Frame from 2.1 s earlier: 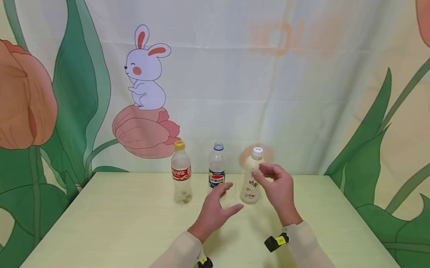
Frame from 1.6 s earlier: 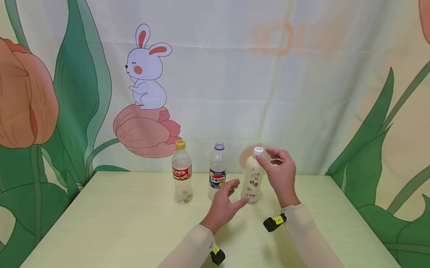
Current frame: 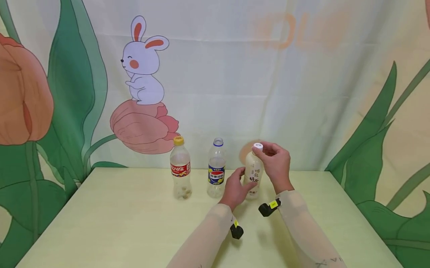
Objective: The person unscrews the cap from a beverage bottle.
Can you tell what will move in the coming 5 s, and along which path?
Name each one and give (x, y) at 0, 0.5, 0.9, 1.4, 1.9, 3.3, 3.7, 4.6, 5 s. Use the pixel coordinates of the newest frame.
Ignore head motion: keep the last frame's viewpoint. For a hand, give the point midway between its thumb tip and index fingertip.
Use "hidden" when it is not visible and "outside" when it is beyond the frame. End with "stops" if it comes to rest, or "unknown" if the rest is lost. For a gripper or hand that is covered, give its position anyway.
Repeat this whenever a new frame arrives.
cream milk tea bottle: (253, 173) (253, 175) (250, 177) (243, 181) (235, 189) (222, 200) (221, 201) (222, 205) (222, 201)
white bottle cap: (258, 147) (258, 147) (255, 147) (249, 150) (239, 157) (226, 167) (225, 167) (226, 171) (224, 167)
left hand: (243, 169) (244, 171) (242, 173) (236, 177) (230, 183) (219, 193) (218, 195) (219, 199) (219, 195)
right hand: (247, 145) (246, 144) (243, 144) (236, 148) (228, 156) (216, 165) (215, 165) (216, 167) (216, 163)

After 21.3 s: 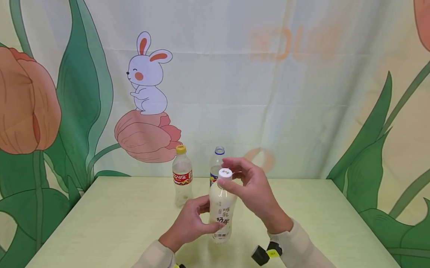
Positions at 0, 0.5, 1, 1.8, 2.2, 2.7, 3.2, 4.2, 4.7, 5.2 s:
cream milk tea bottle: (222, 209) (223, 209) (223, 209) (223, 209) (225, 209) (227, 208) (230, 200) (252, 183) (256, 180) (255, 180)
white bottle cap: (225, 173) (225, 174) (225, 175) (227, 173) (228, 174) (232, 172) (242, 176) (255, 209) (258, 220) (259, 225)
left hand: (219, 204) (219, 204) (219, 204) (220, 204) (221, 204) (223, 203) (226, 192) (244, 179) (248, 177) (247, 175)
right hand: (216, 167) (216, 171) (216, 169) (217, 172) (218, 170) (222, 167) (231, 172) (243, 202) (248, 211) (248, 216)

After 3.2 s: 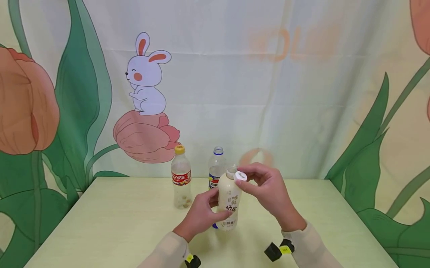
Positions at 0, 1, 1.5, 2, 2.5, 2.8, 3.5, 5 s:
cream milk tea bottle: (228, 200) (251, 183) (255, 181) stops
white bottle cap: (241, 176) (254, 209) (256, 220) (257, 225) (257, 225) (257, 226) (257, 226) hidden
left hand: (225, 193) (243, 180) (247, 177) (246, 176) (245, 175) (245, 176) (239, 179) (197, 192)
right hand: (229, 172) (242, 202) (246, 211) (247, 216) (246, 216) (246, 217) (246, 203) (225, 204)

